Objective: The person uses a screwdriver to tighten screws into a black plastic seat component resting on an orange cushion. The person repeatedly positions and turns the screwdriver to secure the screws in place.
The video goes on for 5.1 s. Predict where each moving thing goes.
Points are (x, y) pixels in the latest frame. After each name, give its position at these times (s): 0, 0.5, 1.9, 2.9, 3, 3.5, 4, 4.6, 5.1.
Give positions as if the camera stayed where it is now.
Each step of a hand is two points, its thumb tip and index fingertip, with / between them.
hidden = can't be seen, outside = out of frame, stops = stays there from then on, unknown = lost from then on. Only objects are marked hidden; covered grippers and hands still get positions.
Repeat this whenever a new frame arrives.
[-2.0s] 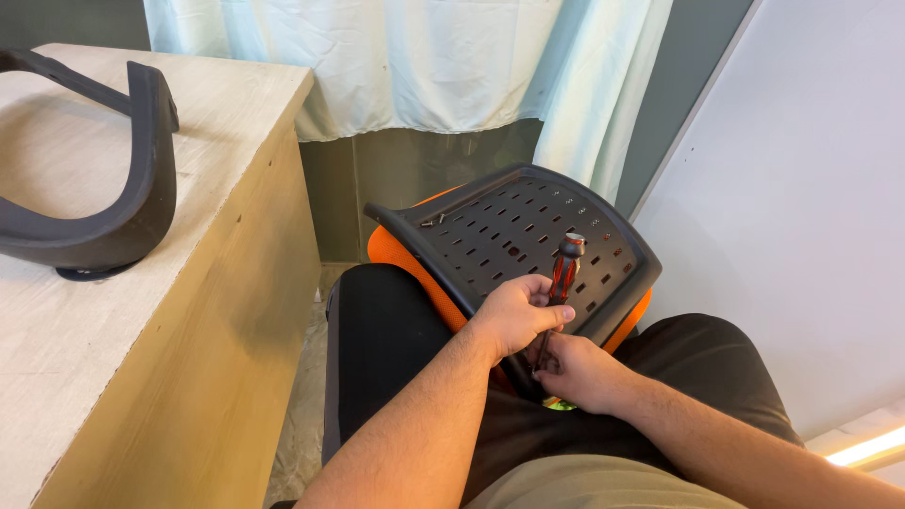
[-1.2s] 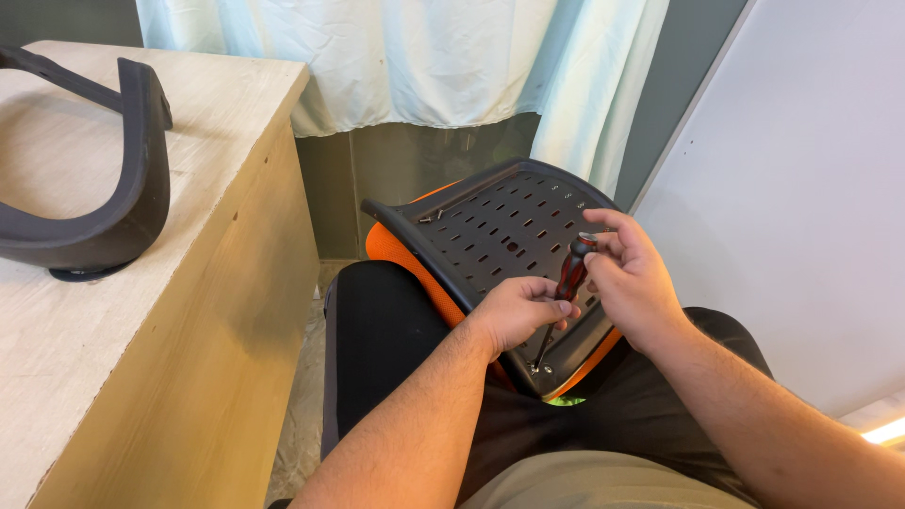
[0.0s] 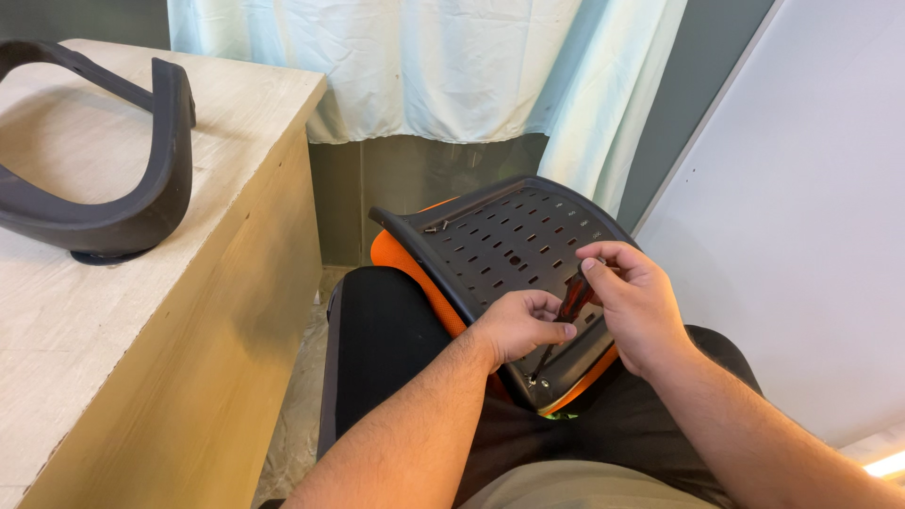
left hand: (571, 332)/(568, 322) (574, 331)/(571, 320) (572, 333)/(569, 327) (571, 336)/(564, 322) (568, 337)/(566, 328) (578, 342)/(572, 333) (578, 333)/(577, 326) (536, 376)/(529, 369) (538, 373)/(520, 372)
right hand: (590, 259)/(578, 255) (611, 252)/(593, 247) (613, 258)/(596, 251) (605, 260)/(591, 252) (607, 261)/(596, 247) (608, 261)/(589, 255) (617, 265)/(596, 253) (613, 260)/(591, 242) (603, 264)/(596, 236)

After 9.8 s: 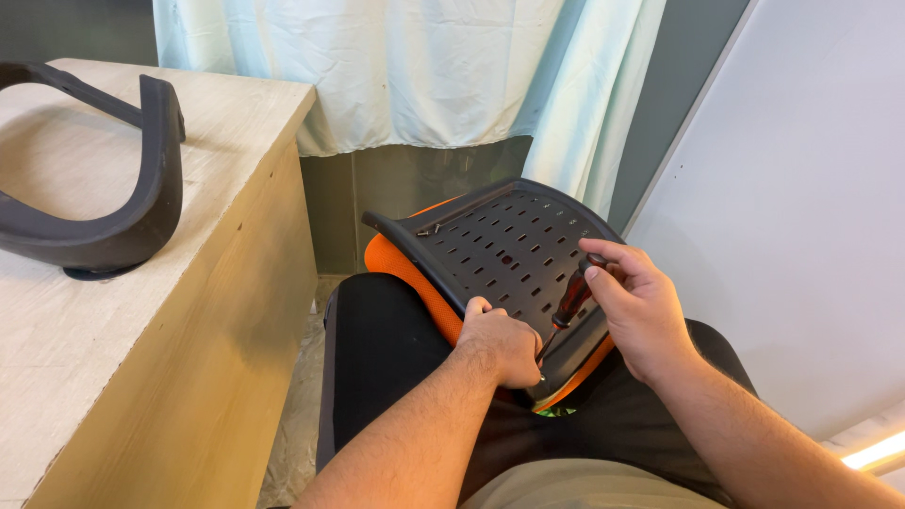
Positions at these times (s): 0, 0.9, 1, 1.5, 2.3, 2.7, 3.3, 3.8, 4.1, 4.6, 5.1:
left hand: (530, 374)/(531, 371) (543, 384)/(527, 373) (540, 380)/(529, 377) (538, 373)/(534, 361) (583, 325)/(575, 305) (527, 368)/(526, 371) (534, 376)/(529, 364) (527, 369)/(533, 372) (537, 377)/(520, 371) stops
right hand: (590, 270)/(582, 247) (599, 268)/(583, 244) (594, 267)/(584, 241) (603, 265)/(592, 234) (606, 249)/(590, 231) (594, 260)/(581, 245) (590, 264)/(583, 241) (592, 263)/(587, 237) (591, 266)/(584, 242) (591, 268)/(583, 240) (586, 273)/(582, 243)

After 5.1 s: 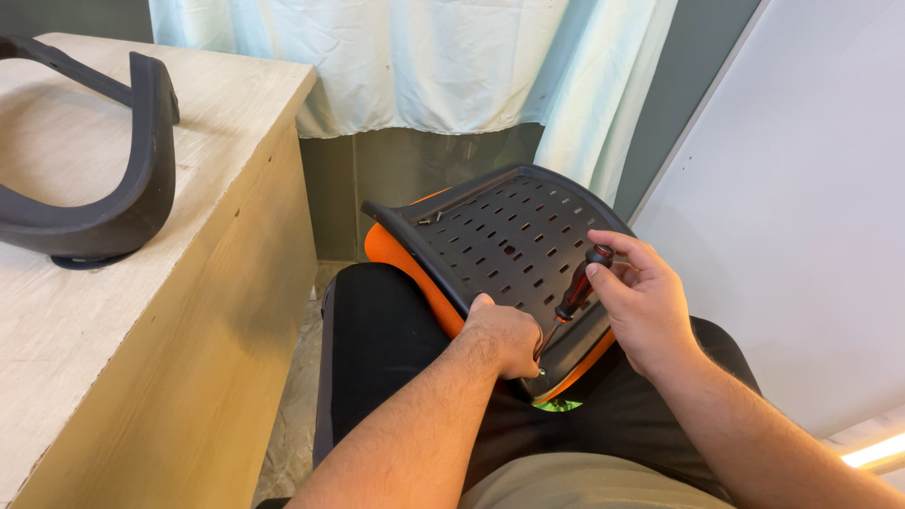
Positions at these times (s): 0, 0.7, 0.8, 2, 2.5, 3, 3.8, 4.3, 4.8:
left hand: (533, 372)/(523, 367) (530, 369)/(534, 372) (536, 378)/(530, 372) (528, 377)/(535, 381) (544, 381)/(528, 369) (533, 381)/(530, 377) (541, 384)/(525, 367) (541, 379)/(525, 369) (528, 374)/(531, 381)

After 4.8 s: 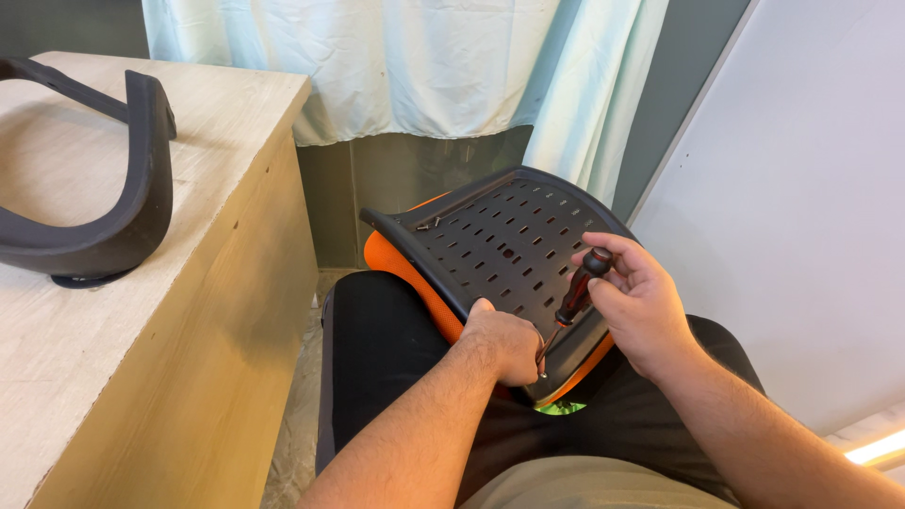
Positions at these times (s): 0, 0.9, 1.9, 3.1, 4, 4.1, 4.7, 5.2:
red and black screwdriver: (574, 300) (574, 300) (609, 262) (584, 311) (573, 294) (577, 292) (608, 288) (622, 275)
small silver screw: hidden hidden (541, 319) hidden (543, 277) (547, 279) (489, 264) (503, 279)
left hand: (529, 373)/(532, 380) (533, 379)/(531, 376) (543, 323)/(537, 318) (558, 302)/(555, 297) (539, 273)/(533, 266) (543, 274)/(537, 268) (485, 260)/(480, 257) (496, 269)/(492, 265)
right hand: (593, 280)/(584, 241) (583, 275)/(582, 240) (637, 246)/(660, 203) (592, 301)/(588, 282) (577, 301)/(578, 278) (575, 301)/(579, 279) (601, 295)/(613, 277) (617, 283)/(628, 260)

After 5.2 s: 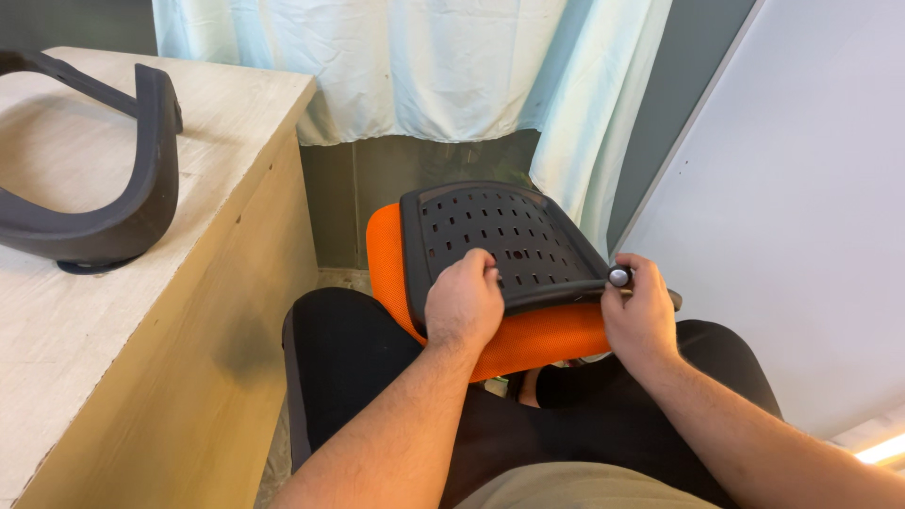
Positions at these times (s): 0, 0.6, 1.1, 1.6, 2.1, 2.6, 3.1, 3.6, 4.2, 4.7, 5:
red and black screwdriver: (617, 280) (611, 276) (579, 291) (584, 288) (592, 284) (579, 283) (580, 277) (589, 282) (597, 287) stops
small silver screw: (499, 281) (510, 305) (519, 325) (527, 333) (532, 326) (526, 321) (534, 323) (538, 329) (549, 336) hidden hidden
left hand: (493, 271)/(489, 267) (495, 294)/(488, 295) (517, 315)/(518, 315) (528, 324)/(524, 326) (521, 320)/(524, 322) (518, 319)/(514, 318) (527, 318)/(517, 321) (535, 325)/(530, 328) (547, 334)/(547, 336) (562, 337)/(562, 337) (549, 340)/(562, 338)
right hand: (612, 288)/(623, 265) (604, 286)/(615, 262) (578, 309)/(582, 282) (586, 302)/(591, 278) (599, 295)/(607, 277) (585, 291)/(589, 272) (591, 287)/(594, 268) (592, 291)/(594, 272) (599, 294)/(603, 275) stops

